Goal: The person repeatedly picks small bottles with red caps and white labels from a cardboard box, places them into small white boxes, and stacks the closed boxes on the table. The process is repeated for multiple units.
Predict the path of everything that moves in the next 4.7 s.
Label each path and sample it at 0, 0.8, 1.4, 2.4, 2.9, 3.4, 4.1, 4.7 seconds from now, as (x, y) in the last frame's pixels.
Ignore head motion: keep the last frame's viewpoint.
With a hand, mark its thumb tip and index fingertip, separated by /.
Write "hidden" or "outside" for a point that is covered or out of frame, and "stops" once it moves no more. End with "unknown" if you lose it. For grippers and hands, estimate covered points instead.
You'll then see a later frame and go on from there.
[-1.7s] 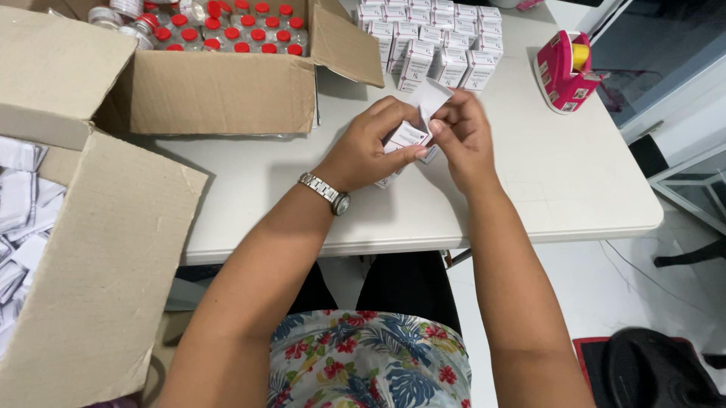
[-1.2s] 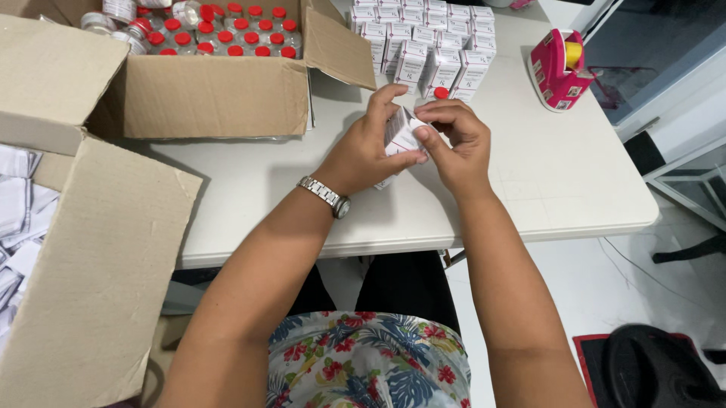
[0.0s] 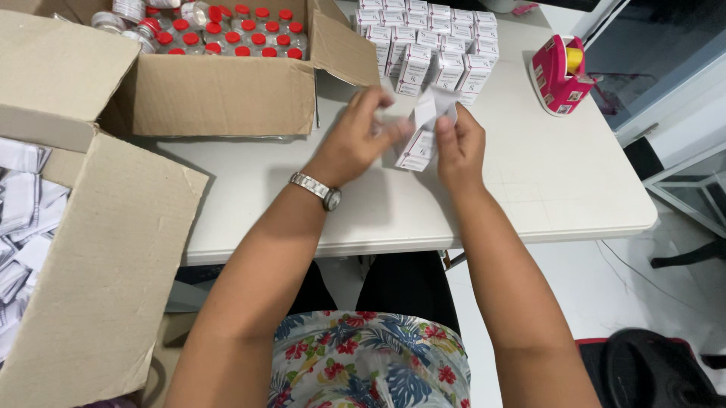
small white medicine carton: (421, 138) (388, 133) stops
red-capped glass bottle: (440, 103) (440, 103) (431, 110) (391, 121) (391, 132) stops
folded paper leaflet: hidden (411, 139) (438, 98) (408, 88) (432, 75) (424, 71) (392, 110) hidden
left hand: (407, 130)/(396, 105) (388, 153)/(368, 123) (398, 146)/(393, 89) (398, 152)/(391, 89) (396, 152)/(392, 103) (397, 151)/(390, 96) (398, 151)/(393, 96) (396, 148)/(381, 94)
right hand: (434, 122)/(423, 111) (416, 140)/(421, 120) (432, 108)/(440, 82) (383, 117)/(403, 85) (426, 56)/(418, 46) (420, 81)/(432, 64) (402, 112)/(400, 102) (399, 120)/(400, 114)

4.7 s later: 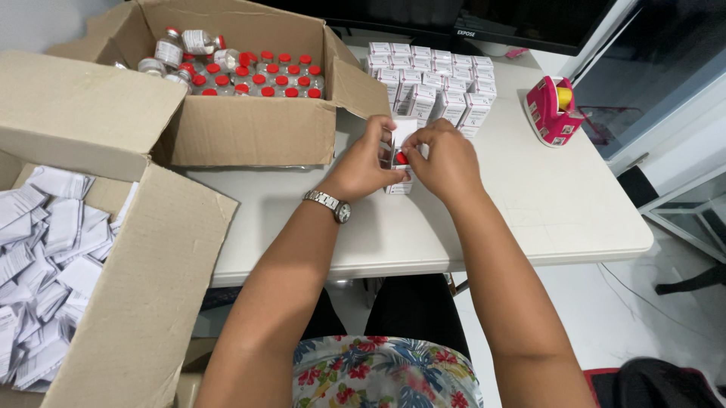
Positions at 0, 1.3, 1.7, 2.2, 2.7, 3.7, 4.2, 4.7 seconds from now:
small white medicine carton: (399, 168) (396, 165) (406, 152) (402, 106) (412, 105) stops
red-capped glass bottle: hidden hidden hidden hidden hidden (235, 40) (390, 152) (378, 175)
left hand: (406, 178)/(392, 129) (403, 172)/(388, 147) (392, 173)/(396, 136) (393, 167)/(386, 103) (397, 160)/(407, 147) (286, 122)/(256, 114) (310, 106)/(303, 104) unknown
right hand: (408, 152)/(409, 147) (400, 160)/(401, 158) (407, 153)/(409, 137) (404, 105)/(395, 86) (411, 75)/(413, 66) (230, 53)/(222, 41) (376, 149)/(383, 144) (344, 159)/(362, 141)

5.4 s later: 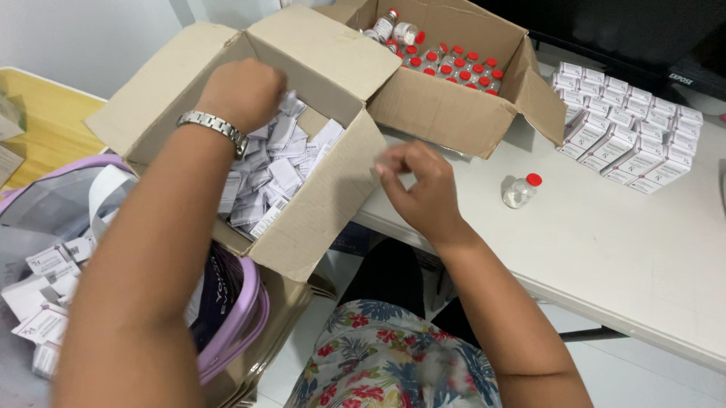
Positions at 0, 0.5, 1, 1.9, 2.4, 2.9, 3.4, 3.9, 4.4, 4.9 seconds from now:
red-capped glass bottle: (522, 190) (522, 190) (522, 190) (530, 189) (593, 196) (609, 187) stops
folded paper leaflet: hidden (294, 163) (309, 164) (517, 212) (598, 230) (572, 229) (547, 228) (566, 195) (569, 209) (591, 194)
small white medicine carton: hidden hidden hidden (531, 171) (547, 175) (550, 155) (557, 167) (545, 163) (561, 173) (555, 167)
left hand: (280, 99)/(280, 100) (190, 215)/(185, 186) (148, 303)/(159, 274) (533, 164)/(539, 146) (558, 164)/(551, 150) (549, 169)/(548, 151) (552, 184)/(560, 126) (548, 175)/(547, 141) (559, 190)/(563, 163) (558, 185)/(559, 141)
right hand: (376, 165)/(383, 153) (304, 158)/(308, 147) (318, 160)/(322, 150) (527, 194)/(542, 181) (596, 181)/(605, 184) (519, 199)/(560, 155) (530, 191)/(550, 168) (545, 187)/(563, 157) (595, 166)/(593, 155) (571, 171)/(579, 165)

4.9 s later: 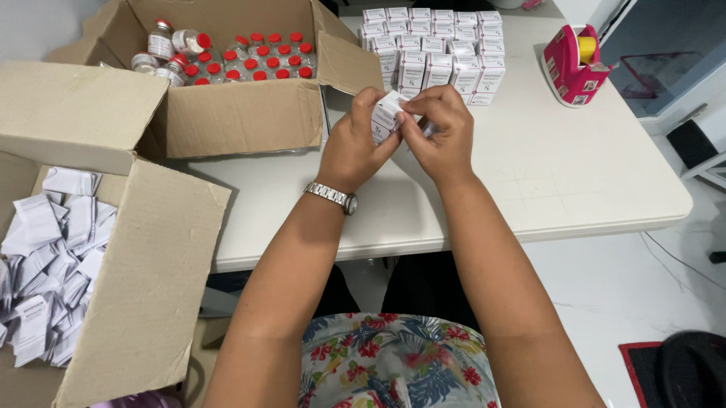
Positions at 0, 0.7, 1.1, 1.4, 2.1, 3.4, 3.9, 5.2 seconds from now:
folded paper leaflet: (428, 128) (427, 151) (427, 162) (435, 172) (447, 161) (456, 135) (415, 132) hidden
small white medicine carton: (387, 117) (382, 113) (379, 105) (384, 106) (403, 111) (414, 141) (413, 159) (417, 152)
left hand: (400, 132)/(377, 90) (394, 128)/(376, 96) (361, 88)/(347, 81) (356, 91)/(362, 87) (402, 134)/(365, 83) (409, 159)/(405, 127) (412, 163)/(398, 139) (408, 160)/(409, 140)
right hand: (402, 114)/(404, 105) (397, 119)/(390, 109) (419, 104)/(419, 105) (409, 132)/(415, 115) (442, 112)/(431, 122) (503, 84)/(479, 101) (395, 85)/(413, 95) (449, 114)/(475, 71)

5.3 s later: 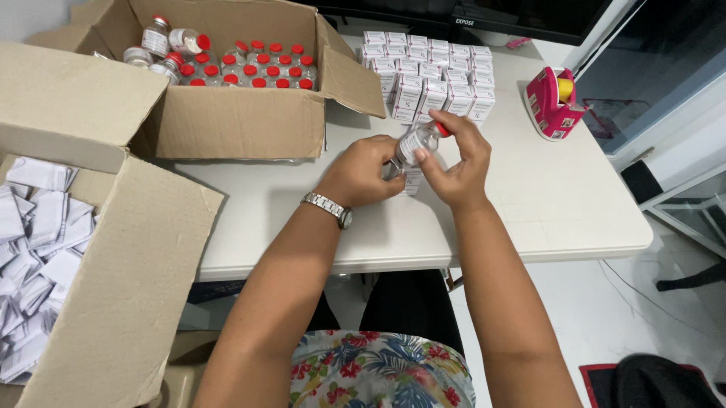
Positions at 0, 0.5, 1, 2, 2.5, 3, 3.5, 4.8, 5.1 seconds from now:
red-capped glass bottle: (421, 141) (431, 138) (427, 146) (419, 150) (415, 151) (412, 159) hidden hidden hidden
small white medicine carton: (410, 176) (410, 173) (409, 173) (412, 176) (410, 170) (410, 172) (408, 163) (406, 163) (403, 153)
left hand: (403, 180)/(404, 161) (404, 179)/(403, 158) (402, 177)/(399, 147) (406, 179)/(401, 149) (405, 176)/(399, 134) (404, 175)/(404, 140) (400, 170)/(406, 145) (394, 201)/(408, 190) (388, 209)/(407, 181)
right hand: (423, 150)/(442, 111) (431, 150)/(441, 112) (436, 150)/(439, 121) (428, 143)/(417, 122) (431, 148)/(420, 129) (415, 162)/(417, 147) (418, 149)/(426, 120) (407, 186)/(414, 180) (405, 162)/(414, 164)

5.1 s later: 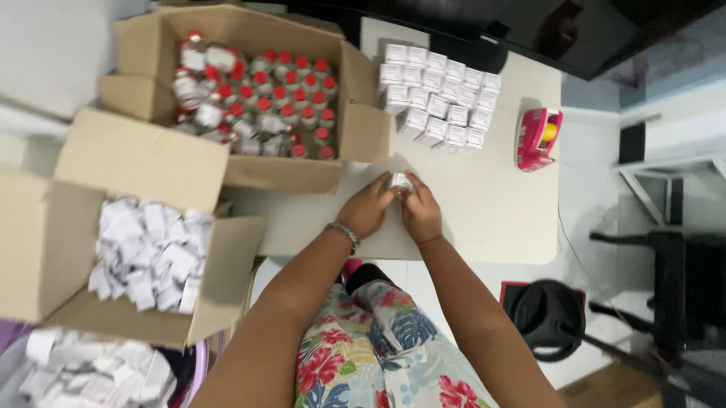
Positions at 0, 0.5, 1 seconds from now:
small white medicine carton: (399, 184) (398, 194) (392, 199)
left hand: (383, 206)/(401, 188) (373, 252)/(371, 221) (339, 280)/(323, 247)
right hand: (400, 188)/(406, 193) (391, 198)/(399, 173) (305, 262)/(302, 246)

